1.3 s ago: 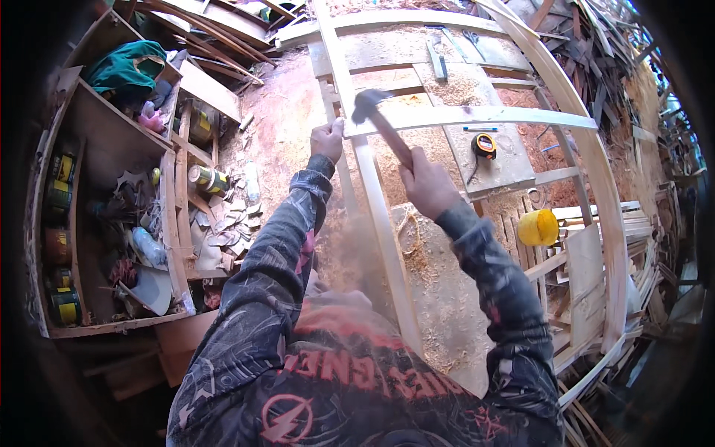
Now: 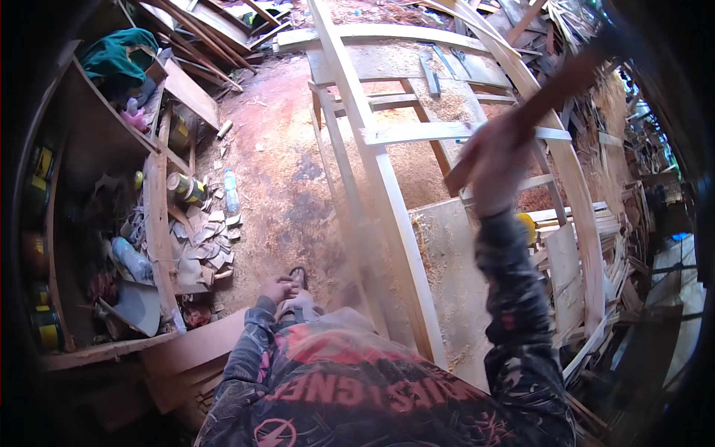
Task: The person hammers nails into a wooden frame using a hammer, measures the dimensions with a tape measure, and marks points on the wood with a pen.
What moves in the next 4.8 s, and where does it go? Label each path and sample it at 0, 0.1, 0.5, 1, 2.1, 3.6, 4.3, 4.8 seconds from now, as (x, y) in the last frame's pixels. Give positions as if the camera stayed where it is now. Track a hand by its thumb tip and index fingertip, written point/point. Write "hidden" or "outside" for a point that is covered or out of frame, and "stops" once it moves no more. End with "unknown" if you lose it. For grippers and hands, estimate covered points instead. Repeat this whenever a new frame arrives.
claw hammer with wooden handle: (542, 103) (412, 146) (398, 149) (390, 379) outside outside outside outside
left hand: (289, 285)/(292, 278) (300, 282)/(302, 276) (292, 277)/(294, 274) (299, 285)/(303, 284) outside/(462, 446) outside/(459, 446) (448, 420)/(441, 406) (444, 416)/(439, 407)
right hand: (476, 135)/(483, 128) (429, 187)/(439, 177) (403, 193)/(417, 195) (365, 405)/(379, 397) outside outside outside outside

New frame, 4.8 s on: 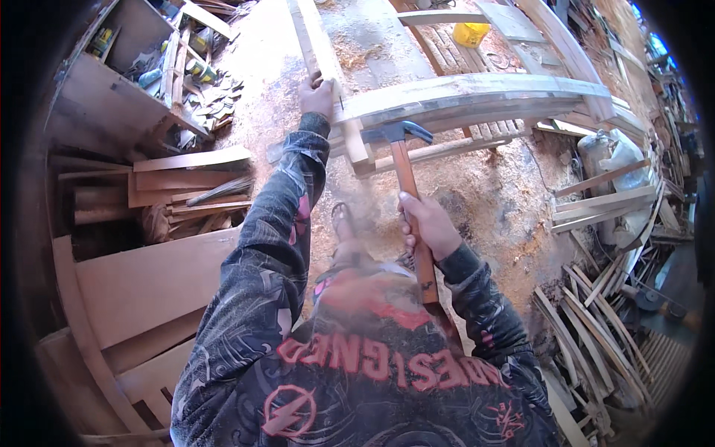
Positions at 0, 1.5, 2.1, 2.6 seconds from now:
claw hammer with wooden handle: (408, 190) (388, 57) (584, 70) (407, 9)
right hand: (404, 195)/(403, 210) (416, 106)/(434, 101) unknown

